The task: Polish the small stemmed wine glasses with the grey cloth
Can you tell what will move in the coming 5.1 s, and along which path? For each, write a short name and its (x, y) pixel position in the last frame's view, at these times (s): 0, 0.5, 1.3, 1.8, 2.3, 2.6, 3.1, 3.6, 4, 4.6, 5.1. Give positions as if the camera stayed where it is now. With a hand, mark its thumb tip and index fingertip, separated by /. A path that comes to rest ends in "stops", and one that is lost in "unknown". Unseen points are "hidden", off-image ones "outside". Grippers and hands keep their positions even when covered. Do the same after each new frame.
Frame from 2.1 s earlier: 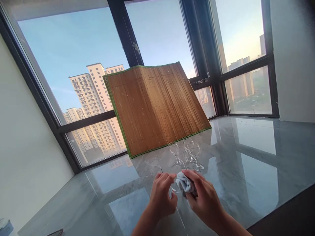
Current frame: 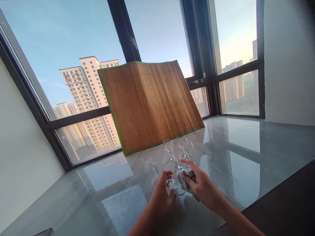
grey cloth: (186, 174) (207, 155) (214, 157) (212, 158) stops
small stemmed wine glass: (176, 184) (171, 179) (186, 167) stops
small stemmed wine glass: (169, 150) (169, 150) (169, 150) (169, 150) (168, 150) (161, 154) (134, 162) (130, 163) stops
small stemmed wine glass: (176, 156) (176, 156) (176, 156) (176, 156) (176, 156) (176, 156) (176, 156) (176, 156) (177, 157) (132, 166) (133, 168)
left hand: (172, 191)/(173, 176) (179, 182)/(172, 172) (192, 184)/(181, 166) (183, 178)/(177, 163) (174, 166)/(175, 161) (167, 172)/(168, 163) (140, 179)/(142, 170) (166, 175)/(169, 168) (183, 160)/(179, 156) (138, 169)/(135, 167) (188, 182)/(179, 167)
right hand: (182, 175)/(178, 162) (204, 151)/(208, 143) (210, 153)/(215, 146) (210, 153)/(214, 147) (209, 154)/(212, 147) (209, 155)/(212, 148) (209, 155)/(212, 148) (208, 156)/(210, 148) stops

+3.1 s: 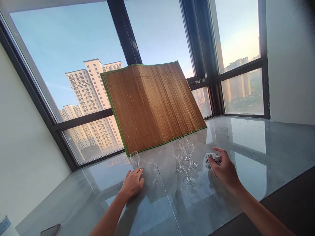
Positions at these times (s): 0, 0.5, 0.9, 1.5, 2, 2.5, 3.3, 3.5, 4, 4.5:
grey cloth: (213, 159) (212, 160) (211, 160) (211, 160) (211, 159) (211, 159) (211, 159) (211, 160) (214, 159) (196, 165)
small stemmed wine glass: (187, 169) (187, 169) (187, 169) (187, 169) (186, 169) (144, 176) (134, 178) stops
small stemmed wine glass: (178, 159) (178, 159) (178, 158) (134, 166) stops
left hand: (142, 179)/(144, 170) (167, 175)/(170, 168) (184, 160)/(180, 157) (140, 169)/(137, 167) (189, 182)/(180, 167) (153, 179)/(150, 177) (185, 182)/(180, 173) (199, 168)/(194, 162) (194, 152)/(180, 146) (197, 155)/(182, 143)
right hand: (210, 156)/(213, 149) (209, 156)/(212, 149) (209, 158)/(210, 150) (208, 158)/(210, 150) (209, 157)/(210, 150) (208, 157)/(210, 150) (209, 157)/(210, 150) (209, 158)/(210, 150) (211, 159)/(213, 148) (193, 161)/(186, 155)

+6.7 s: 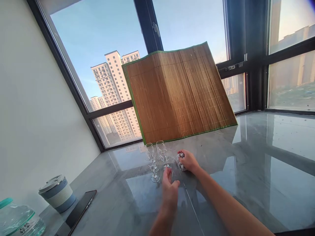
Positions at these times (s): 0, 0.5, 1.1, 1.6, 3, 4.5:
grey cloth: (181, 161) (180, 160) (186, 153) (191, 147) (183, 143) (187, 153)
small stemmed wine glass: (153, 168) (153, 165) (184, 154) (179, 152) (181, 150) (183, 155)
left hand: (174, 183)/(169, 171) (157, 170)/(150, 164) (186, 157)/(184, 152) (179, 155)/(177, 152) (181, 158)/(179, 148) (182, 160)/(183, 151)
right hand: (180, 158)/(177, 154) (180, 157)/(178, 151) (185, 156)/(183, 154) (189, 141)/(190, 142) (185, 144)/(183, 134) (186, 144)/(181, 142)

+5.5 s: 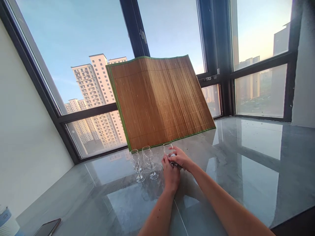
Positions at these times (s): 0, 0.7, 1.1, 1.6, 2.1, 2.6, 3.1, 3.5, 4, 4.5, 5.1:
grey cloth: (173, 157) (181, 152) (183, 158) (186, 168) (169, 154) (171, 156) (171, 156) (169, 154) (167, 158) (171, 161) (172, 155)
small stemmed wine glass: (150, 164) (150, 164) (149, 161) (160, 159) (164, 162) (163, 159) (164, 158) (164, 158) (164, 161) (167, 162) (166, 159)
small stemmed wine glass: (169, 153) (180, 147) stops
left hand: (172, 163)/(170, 154) (157, 163)/(145, 162) (157, 166)/(146, 162) (162, 162)/(164, 161) (167, 168)/(164, 159) (164, 166)/(162, 160) (165, 166)/(162, 159) (164, 166)/(162, 158) (165, 167)/(161, 160) (167, 168)/(169, 162) (168, 163)/(167, 156)
right hand: (170, 159)/(168, 149) (180, 152)/(181, 144) (185, 155)/(186, 150) (173, 157)/(176, 158) (172, 149)/(170, 140) (170, 151)/(169, 141) (174, 153)/(170, 141) (172, 151)/(168, 141) (172, 165)/(162, 148) (176, 167)/(165, 151) (173, 157)/(168, 140)

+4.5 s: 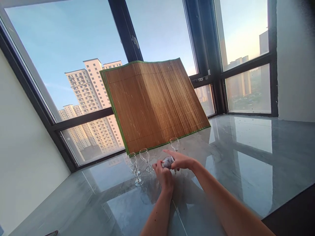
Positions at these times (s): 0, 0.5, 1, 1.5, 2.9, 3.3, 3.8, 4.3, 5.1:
grey cloth: (168, 163) (168, 156) (177, 144) (175, 168) (178, 163) (175, 166) (169, 168) (173, 165) (168, 171)
small stemmed wine glass: (164, 164) (163, 161) (163, 158) (169, 160) (183, 152) stops
small stemmed wine glass: (135, 171) (135, 171) (135, 171) (135, 171) (135, 171) (150, 167) (161, 169) (162, 167) (160, 171)
left hand: (164, 169)/(166, 163) (165, 165)/(164, 158) (165, 160)/(163, 156) unknown
right hand: (173, 168)/(162, 153) (169, 159)/(164, 142) (174, 142)/(181, 131) (174, 167)/(172, 150) (177, 162)/(178, 152) (174, 166)/(173, 155) (168, 168)/(167, 160) (172, 163)/(174, 160) (170, 174)/(164, 159)

